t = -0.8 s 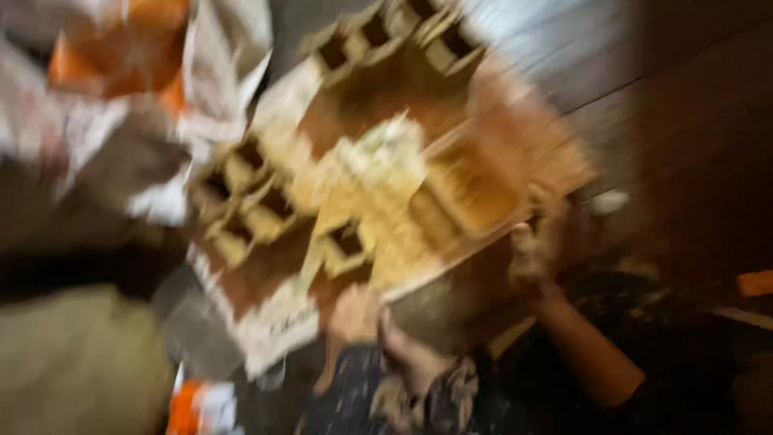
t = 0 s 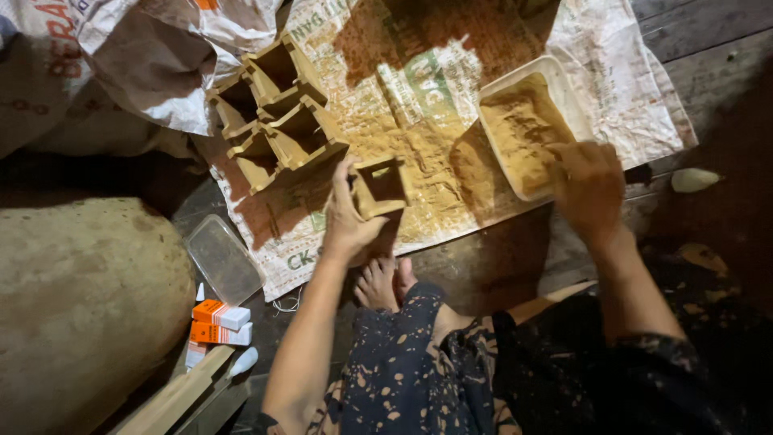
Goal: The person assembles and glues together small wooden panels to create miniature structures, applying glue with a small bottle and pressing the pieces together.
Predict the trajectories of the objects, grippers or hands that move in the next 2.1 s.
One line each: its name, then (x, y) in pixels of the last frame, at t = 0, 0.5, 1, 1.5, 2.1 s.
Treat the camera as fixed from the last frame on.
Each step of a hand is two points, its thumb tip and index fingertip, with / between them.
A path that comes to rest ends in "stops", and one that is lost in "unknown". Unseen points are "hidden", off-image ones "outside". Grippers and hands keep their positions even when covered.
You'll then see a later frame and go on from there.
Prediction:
small square wooden box: (380, 187) (423, 202) stops
left hand: (386, 224)/(355, 163) (412, 235)/(400, 171) stops
right hand: (548, 161)/(552, 153) (516, 164)/(517, 156) (491, 166)/(492, 163) (454, 180)/(456, 181) (444, 181)/(450, 169)

